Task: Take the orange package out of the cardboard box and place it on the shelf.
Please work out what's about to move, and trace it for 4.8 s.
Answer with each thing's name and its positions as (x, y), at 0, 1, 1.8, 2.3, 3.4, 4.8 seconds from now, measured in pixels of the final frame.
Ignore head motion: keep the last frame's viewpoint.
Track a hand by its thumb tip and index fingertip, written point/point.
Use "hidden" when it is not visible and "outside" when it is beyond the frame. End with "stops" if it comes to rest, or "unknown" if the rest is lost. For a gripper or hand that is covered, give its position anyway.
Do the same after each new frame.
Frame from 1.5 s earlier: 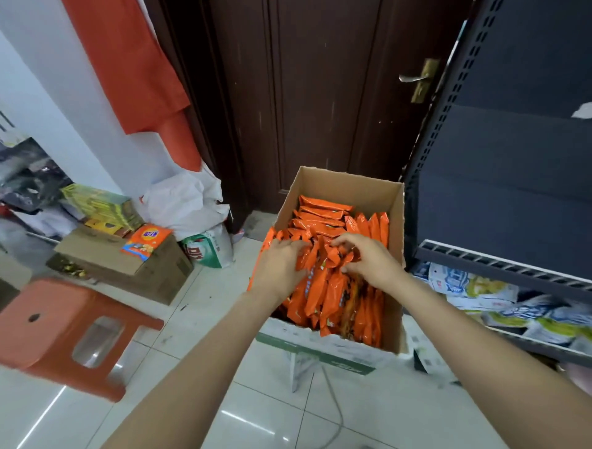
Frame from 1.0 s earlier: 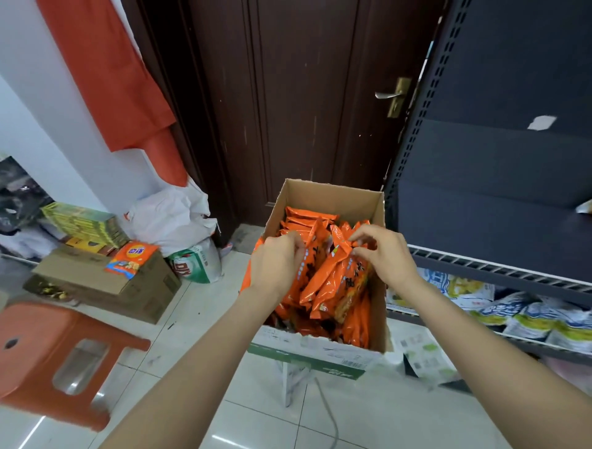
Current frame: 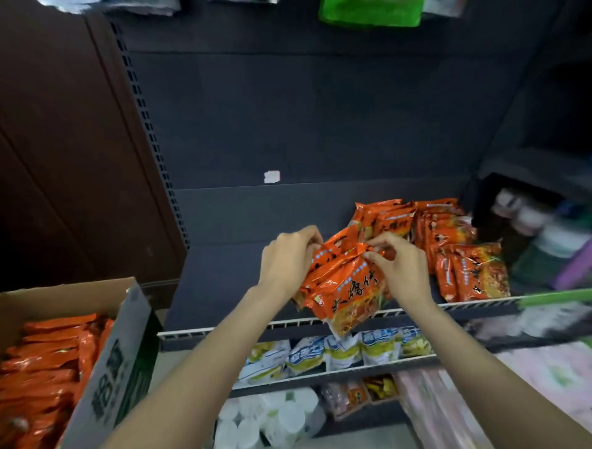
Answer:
bunch of orange snack packages: (344, 282) (401, 236) (391, 229) stops
bunch of orange snack packages: outside outside outside outside outside (212, 336)
left hand: (315, 240)/(320, 244) (381, 209)/(387, 210) (366, 216)/(361, 212) (176, 306)/(175, 298) outside (206, 290)/(210, 282)
right hand: (363, 252)/(366, 246) (413, 215)/(413, 211) (384, 220)/(375, 214) (212, 298)/(198, 295) outside (246, 297)/(242, 283)

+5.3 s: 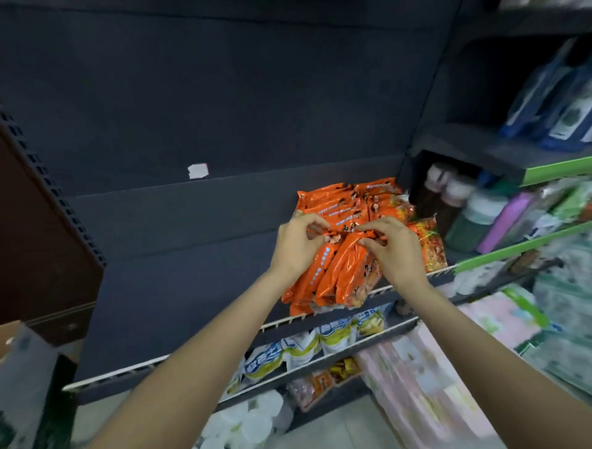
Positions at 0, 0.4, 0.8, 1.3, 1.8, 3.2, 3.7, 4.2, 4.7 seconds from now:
bunch of orange snack packages: (335, 270) (362, 240) (362, 245) (365, 245) (357, 251) (350, 259) stops
left hand: (326, 238)/(330, 229) (353, 211)/(355, 204) (348, 220)/(346, 198) (351, 230)/(342, 212) (343, 244)/(324, 206) (297, 249)/(293, 240) outside outside outside
right hand: (359, 242)/(355, 227) (377, 223)/(373, 215) (373, 235)/(368, 219) (376, 240)/(372, 216) (367, 257)/(365, 215) (321, 251)/(310, 238) (7, 406)/outside outside outside

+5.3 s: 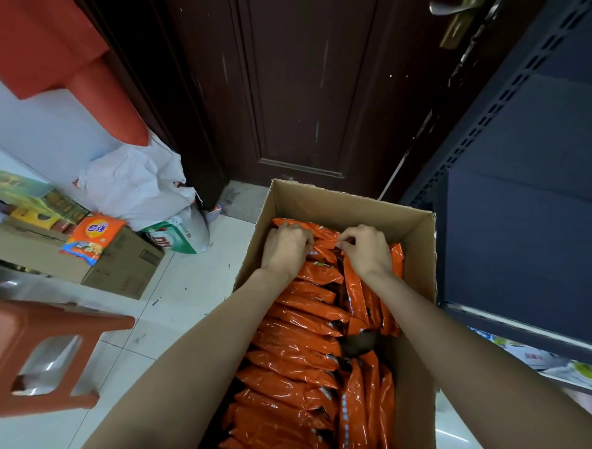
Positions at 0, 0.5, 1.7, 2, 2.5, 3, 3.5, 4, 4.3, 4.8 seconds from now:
small stack of orange snack packages: (316, 243) (330, 229) outside outside outside outside outside outside outside outside
left hand: (309, 238)/(312, 237) (320, 188)/(321, 186) outside outside outside outside outside outside outside outside
right hand: (338, 240)/(336, 237) (364, 188)/(359, 186) outside outside outside outside outside outside outside outside

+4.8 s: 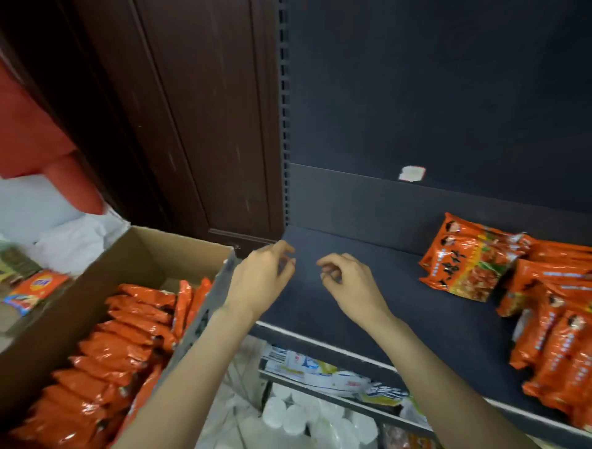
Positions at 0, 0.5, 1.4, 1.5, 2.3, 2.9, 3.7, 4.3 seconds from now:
orange snack package: (146, 296) (146, 296) (152, 283) (145, 275) (190, 222) (384, 294) (438, 275) (451, 282)
orange snack package: (181, 310) (181, 310) (175, 317) (169, 312) (247, 279) (475, 331) (491, 280) (468, 250)
left hand: (292, 258)/(293, 251) (131, 280)/(140, 273) (142, 270)/(149, 271) (133, 259)/(141, 262) (163, 189)/(179, 195) (401, 259)/(407, 264) (468, 249)/(470, 249) (451, 268)/(446, 233)
right hand: (325, 271)/(315, 262) (160, 276)/(160, 265) (176, 283)/(170, 285) (171, 279)/(164, 280) (256, 230)/(242, 233) (493, 286)/(491, 285) (499, 250)/(489, 228) (484, 270)/(498, 228)

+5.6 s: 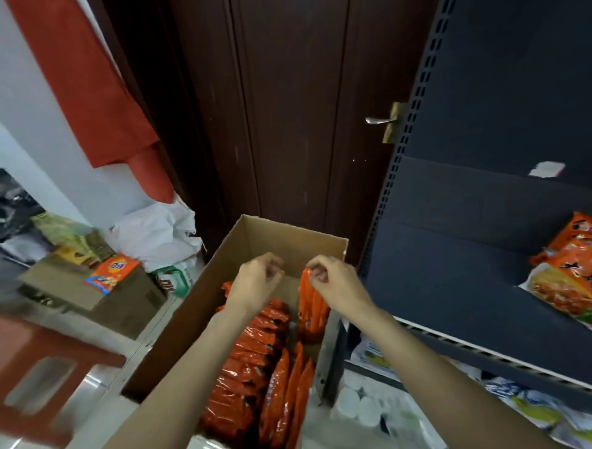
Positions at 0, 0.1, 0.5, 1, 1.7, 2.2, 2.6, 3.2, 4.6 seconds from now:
small stack of orange snack packages: (264, 310) (264, 310) (261, 301) (264, 298) (281, 254) (448, 252) (591, 308) outside (590, 321)
left hand: (278, 273)/(283, 266) (263, 276)/(269, 269) (257, 303)/(262, 281) (259, 290)/(264, 281) (275, 223)/(277, 225) (459, 210)/(458, 212) outside outside (325, 252)/(328, 245)
right hand: (312, 276)/(304, 267) (293, 274)/(287, 267) (268, 300)/(274, 280) (273, 297)/(276, 289) (292, 237)/(299, 226) (483, 238)/(489, 227) outside outside (345, 276)/(351, 253)

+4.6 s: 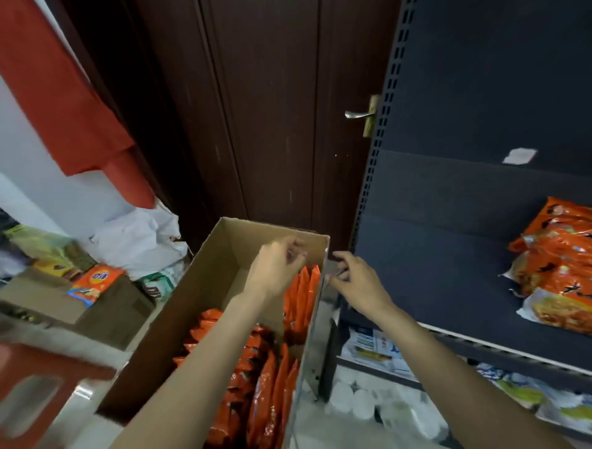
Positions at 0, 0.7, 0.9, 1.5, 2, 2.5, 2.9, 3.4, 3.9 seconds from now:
bunch of three orange snack packages: (302, 301) (301, 296) (297, 297) (290, 296) (292, 295) (290, 295) (286, 287) (262, 216) (436, 230)
left hand: (303, 252)/(306, 244) (313, 300)/(305, 264) (303, 302)/(302, 263) (289, 298)/(294, 264) (298, 316)/(302, 280) (296, 307)/(297, 276) (288, 297)/(286, 267) (270, 238)/(268, 192) (430, 233)/(421, 179)
right hand: (325, 274)/(331, 250) (311, 283)/(320, 260) (311, 283)/(316, 259) (311, 285)/(320, 257) (304, 287)/(319, 251) (308, 289)/(319, 253) (307, 289)/(318, 253) (269, 216)/(290, 189) (433, 225)/(453, 203)

